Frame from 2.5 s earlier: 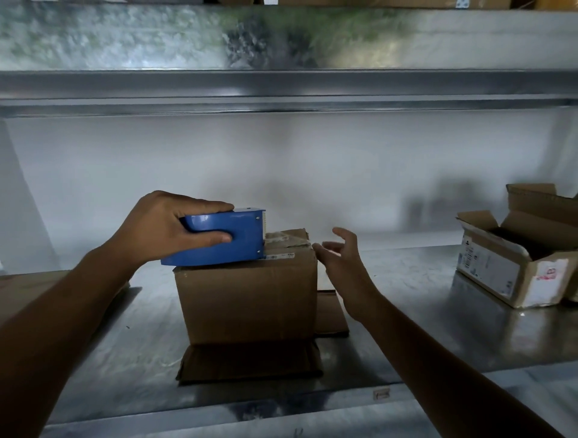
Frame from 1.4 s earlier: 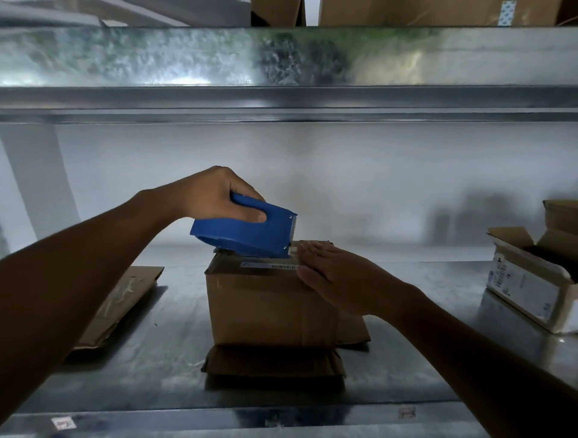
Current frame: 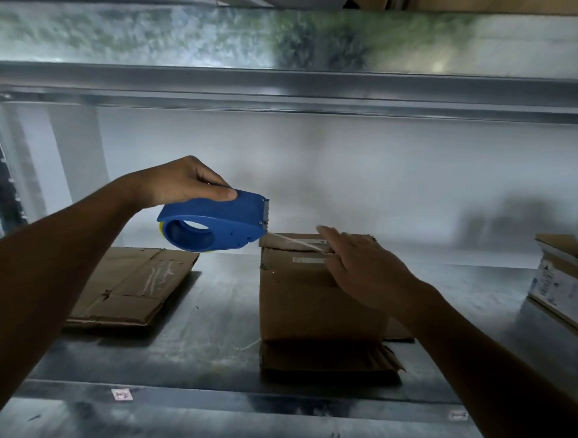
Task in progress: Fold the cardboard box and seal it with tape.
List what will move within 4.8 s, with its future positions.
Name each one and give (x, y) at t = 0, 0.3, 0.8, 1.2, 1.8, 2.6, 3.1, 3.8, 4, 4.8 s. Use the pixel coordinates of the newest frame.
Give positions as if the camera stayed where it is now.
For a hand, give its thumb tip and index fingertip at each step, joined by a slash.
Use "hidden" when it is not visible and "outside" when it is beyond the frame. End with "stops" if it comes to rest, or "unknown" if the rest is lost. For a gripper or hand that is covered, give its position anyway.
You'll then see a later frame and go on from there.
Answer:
blue tape dispenser: (215, 221) (213, 232) (203, 243) (183, 249) (208, 262) (193, 295) (178, 246) (195, 289) (210, 290) (238, 277)
small brown cardboard box with clear tape: (320, 298) (319, 296) (317, 296) (316, 295) (317, 296) (319, 297) (322, 297) (315, 296) (324, 292) (329, 287)
left hand: (235, 192)/(240, 199) (232, 203)/(235, 211) (210, 216)/(225, 219) (200, 221)/(208, 225) (236, 240)/(232, 245) (223, 283)/(206, 275) (191, 222)/(185, 224) (204, 266)/(192, 257) (213, 270)/(206, 257) (245, 260)/(234, 234)
right hand: (330, 251)/(322, 229) (312, 257)/(305, 236) (308, 261)/(303, 239) (308, 261)/(301, 239) (306, 261)/(300, 239) (310, 264)/(300, 238) (273, 235)/(270, 215) (283, 266)/(282, 245) (300, 270)/(296, 244) (320, 265)/(306, 248)

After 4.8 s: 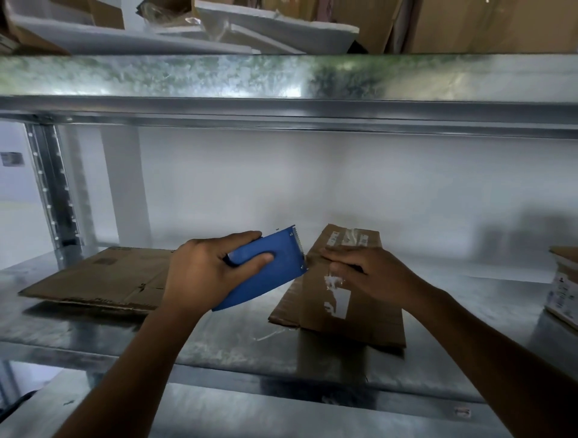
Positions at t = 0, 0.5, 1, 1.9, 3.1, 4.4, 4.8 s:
blue tape dispenser: (259, 269) (281, 266) (295, 269) (303, 276) (260, 263) (262, 244) (265, 251)
small brown cardboard box with clear tape: (340, 287) (352, 282) stops
left hand: (266, 254)/(257, 233) (282, 256)/(281, 226) (286, 262)/(293, 228) (293, 268)/(301, 233) (259, 255)/(273, 236) (277, 218)/(282, 223) (280, 226)/(286, 230)
right hand: (332, 266)/(320, 250) (357, 242)/(338, 223) (343, 261)/(333, 254) (336, 259)/(326, 250) (375, 237)/(374, 247) (393, 267)/(394, 272) (391, 264)/(389, 276)

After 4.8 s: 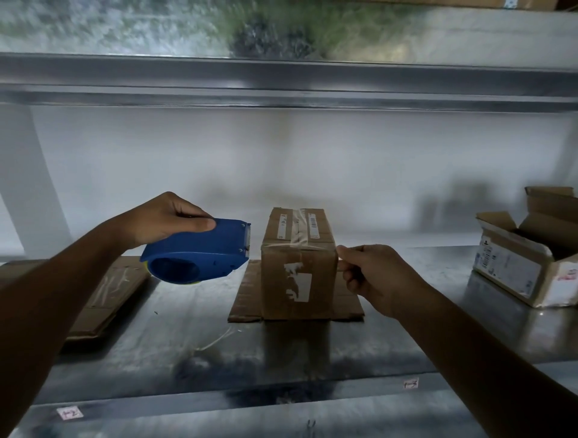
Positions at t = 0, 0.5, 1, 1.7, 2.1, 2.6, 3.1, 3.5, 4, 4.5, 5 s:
blue tape dispenser: (197, 251) (198, 256) (199, 261) (197, 261) (188, 255) (199, 253) (210, 249) (196, 256) (194, 260) (194, 251) (197, 249)
small brown cardboard box with clear tape: (298, 269) (298, 269) (298, 269) (288, 268) (290, 270) (292, 269) (291, 271) (291, 270) (291, 270) (291, 277) (320, 277)
left hand: (209, 221)/(222, 223) (209, 228)/(221, 227) (217, 234)/(222, 232) (209, 232)/(218, 232) (199, 227)/(210, 225) (228, 229)/(227, 230) (247, 222)/(221, 217) (216, 228)/(207, 228) (205, 227)/(197, 232) (204, 220)/(201, 221) (203, 217)/(201, 215)
right hand: (337, 249)/(336, 261) (339, 249)/(336, 265) (331, 245)/(337, 233) (274, 248)/(258, 229) (272, 248)/(253, 232) (268, 246)/(256, 233) (261, 244)/(267, 244) (249, 247)/(265, 246) (257, 248)/(264, 244) (298, 236)/(295, 215) (335, 253)/(320, 234)

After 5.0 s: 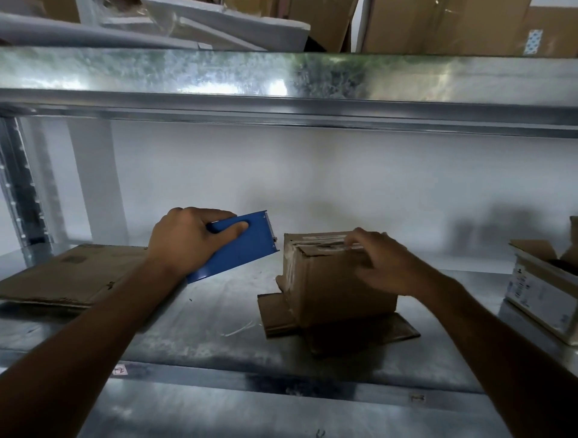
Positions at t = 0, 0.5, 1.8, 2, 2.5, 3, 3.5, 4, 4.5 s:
blue tape dispenser: (232, 247) (228, 254) (243, 264) (248, 262) (208, 263) (220, 249) (224, 253) (224, 257) (225, 259)
small brown cardboard box with clear tape: (338, 284) (308, 288) stops
left hand: (240, 219)/(238, 218) (236, 234)/(238, 224) (235, 243)/(245, 223) (243, 244)/(251, 220) (213, 250)/(226, 237) (237, 224)/(245, 221) (238, 224)/(246, 226) (236, 229)/(245, 228) (241, 229)/(245, 231)
right hand: (355, 264)/(342, 245) (324, 268)/(313, 257) (297, 249)/(294, 256) (304, 244)/(303, 254) (344, 242)/(347, 259) (347, 259)/(348, 266) (347, 262)/(353, 270) (339, 252)/(344, 226) (324, 260)/(311, 240)

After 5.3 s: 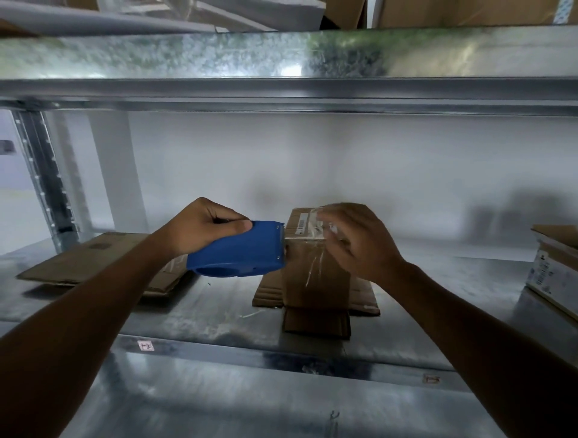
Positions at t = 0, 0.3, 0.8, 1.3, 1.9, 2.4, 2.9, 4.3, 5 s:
blue tape dispenser: (238, 249) (235, 246) (210, 243) (215, 244) (215, 254) (207, 243) (215, 271) (206, 285) (206, 285)
small brown cardboard box with clear tape: (316, 268) (313, 266) (312, 267) (313, 269) (311, 269) (314, 273) (312, 272) (327, 261) (324, 223)
left hand: (247, 221)/(255, 222) (242, 219)/(250, 221) (221, 220)/(228, 219) (235, 222)/(236, 222) (247, 232)/(231, 226) (217, 226)/(204, 230) (226, 253)/(214, 250) (341, 255)/(293, 226) (271, 236)/(292, 244)
right hand: (326, 227)/(320, 214) (299, 242)/(288, 227) (294, 240)/(285, 230) (283, 241)/(275, 234) (288, 242)/(281, 240) (280, 237)/(291, 235) (282, 233)/(290, 249) (359, 258)/(349, 226) (382, 240)/(374, 243)

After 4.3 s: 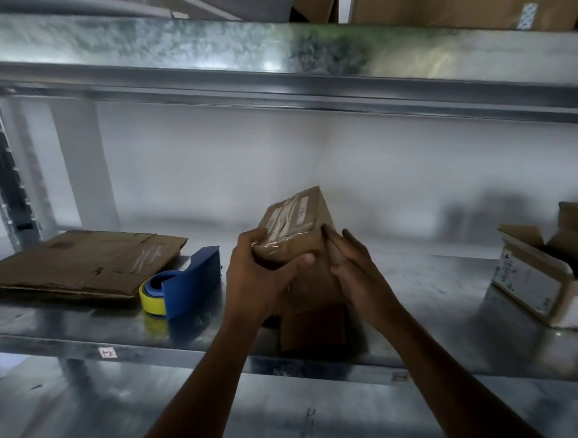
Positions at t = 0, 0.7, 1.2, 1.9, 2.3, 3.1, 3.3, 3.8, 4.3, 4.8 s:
small brown cardboard box with clear tape: (300, 262) (299, 222) (297, 234) (278, 275) (282, 277) (282, 275) (281, 275) (428, 291) (496, 276) (510, 266)
left hand: (313, 257)/(266, 226) (242, 236)/(265, 244) (245, 217)/(238, 204) (229, 231)/(241, 239) (238, 235)/(215, 225) (243, 243)/(250, 240) (244, 243)/(255, 245) (387, 255)/(371, 248) (458, 247)/(435, 234) (473, 240)/(461, 234)
right hand: (331, 259)/(323, 227) (355, 241)/(349, 243) (347, 249)/(350, 215) (327, 224)/(315, 212) (301, 227)/(303, 202) (323, 256)/(307, 261) (329, 273)/(332, 258) (502, 277)/(511, 261) outside outside

